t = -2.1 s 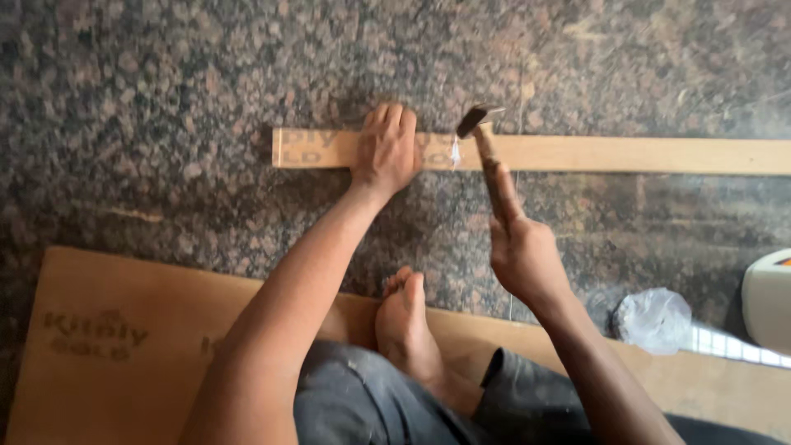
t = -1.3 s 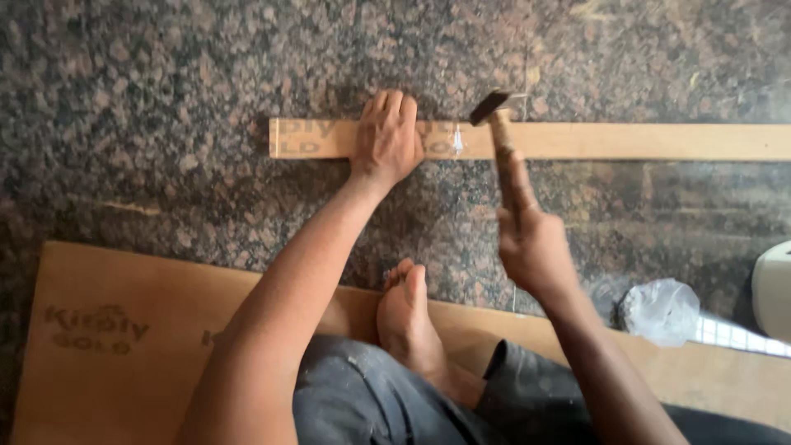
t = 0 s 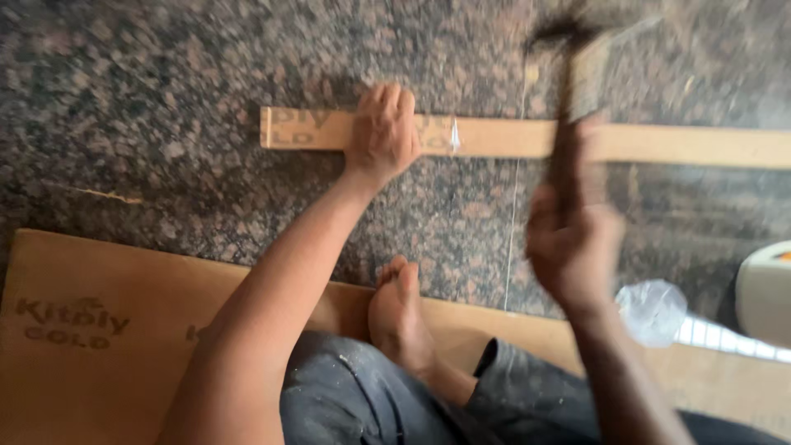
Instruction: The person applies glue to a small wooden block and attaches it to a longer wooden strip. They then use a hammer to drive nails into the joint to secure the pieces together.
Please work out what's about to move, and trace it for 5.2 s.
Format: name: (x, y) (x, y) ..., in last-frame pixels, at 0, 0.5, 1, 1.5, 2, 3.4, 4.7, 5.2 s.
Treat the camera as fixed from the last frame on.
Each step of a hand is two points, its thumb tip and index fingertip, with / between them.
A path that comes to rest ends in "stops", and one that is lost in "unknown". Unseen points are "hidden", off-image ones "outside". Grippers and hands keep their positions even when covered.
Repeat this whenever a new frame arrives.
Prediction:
wooden-handled hammer: (573, 114) (622, 97) (627, 104) (617, 120) (570, 161) (493, 159) (488, 167) (547, 319)
long plywood strip with glued block: (531, 138) (527, 147) (522, 143) (521, 145) (524, 149) (526, 141) (544, 140) (645, 129)
left hand: (406, 120)/(404, 116) (406, 123)/(404, 114) (409, 124)/(406, 116) (403, 125)/(403, 117) (403, 128)/(402, 119) (407, 122)/(406, 110) (408, 119)/(404, 112) (403, 96)/(403, 85)
right hand: (554, 196)/(587, 133) (580, 204)/(620, 142) (574, 212)/(631, 155) (550, 216)/(605, 174) (508, 218)/(544, 159) (493, 208)/(509, 144) (503, 221)/(526, 155) (543, 338)/(527, 329)

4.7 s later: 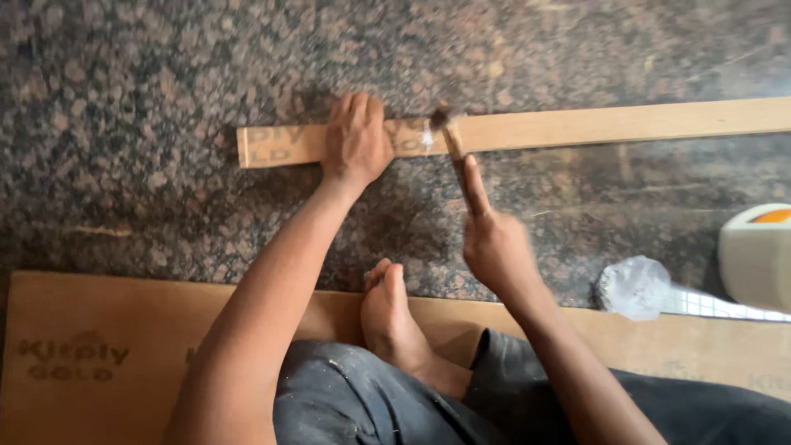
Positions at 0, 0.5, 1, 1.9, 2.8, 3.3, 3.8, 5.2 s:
wooden-handled hammer: (461, 161) (532, 305) (498, 406) (418, 443) (605, 310) (737, 217) (744, 209) (786, 210)
long plywood strip with glued block: (519, 130) (616, 109) outside outside outside outside outside outside
left hand: (382, 122)/(377, 115) (375, 100)/(374, 89) (486, 279)/(501, 309) (206, 213)/(253, 226) (211, 196)/(243, 214) (542, 160)/(552, 114) (568, 124)/(566, 90) (512, 165)/(470, 150)
right hand: (481, 212)/(495, 146) (529, 323)/(514, 316) outside outside/(437, 437) (451, 422)/(454, 423) (712, 222)/(705, 234) (724, 226)/(711, 235) (767, 256)/(737, 245)

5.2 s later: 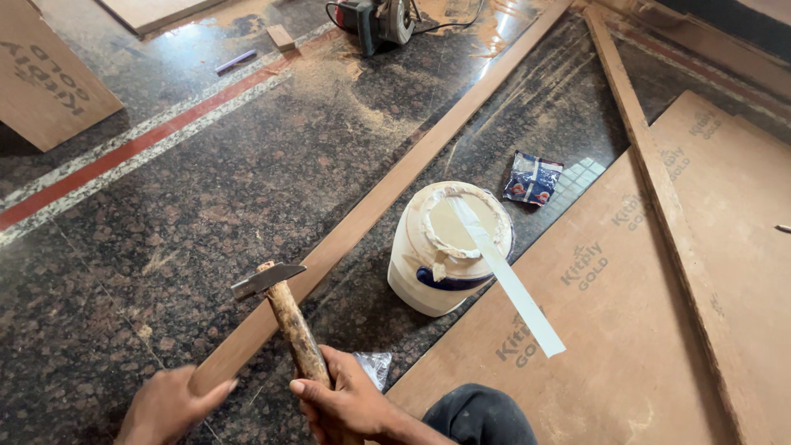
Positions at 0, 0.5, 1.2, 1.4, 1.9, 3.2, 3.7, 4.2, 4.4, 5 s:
wooden-handled hammer: (297, 336) (303, 334) (303, 343) (311, 347) (324, 353) (323, 358) (322, 362) (322, 362) (322, 360) (339, 342)
long plywood strip with glued block: (377, 201) (391, 204) (347, 248) (316, 296) stops
left hand: (227, 386)/(196, 398) (286, 338)/(251, 359) (234, 393)/(211, 352) outside/(238, 433) (356, 414)/(361, 407) (356, 403)/(355, 400) (361, 404)/(353, 396) (361, 413)/(362, 406) (352, 404)/(352, 401) (294, 437)/(300, 423)
right hand: (291, 384)/(300, 374) (299, 381)/(302, 367) (296, 390)/(306, 383) (298, 385)/(308, 377) (311, 388)/(318, 381) (312, 393)/(318, 387) (310, 396)/(317, 391) (308, 398)/(316, 390) (307, 395)/(316, 389) (324, 376)/(331, 370)

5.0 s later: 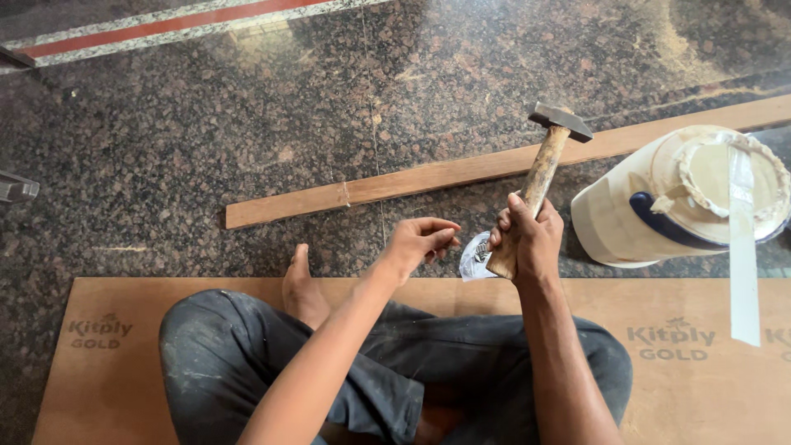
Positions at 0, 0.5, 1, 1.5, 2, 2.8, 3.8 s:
wooden-handled hammer: (540, 179) (533, 179) (529, 180) (526, 182) (526, 181) (477, 197) (356, 161)
small bunch of nails: (450, 239) (424, 231) (426, 228) (428, 228) (426, 237) (342, 193) (347, 185)
left hand: (451, 233)/(457, 230) (430, 237)/(439, 226) (415, 224)/(424, 221) (420, 224)/(425, 224) (426, 240)/(424, 229) (336, 193)/(335, 190) (346, 187)/(345, 179)
right hand: (513, 196)/(516, 199) (506, 197)/(510, 200) (504, 198)/(508, 201) (502, 200)/(506, 203) (502, 202)/(505, 205) (457, 234)/(464, 224) (350, 216)/(366, 167)

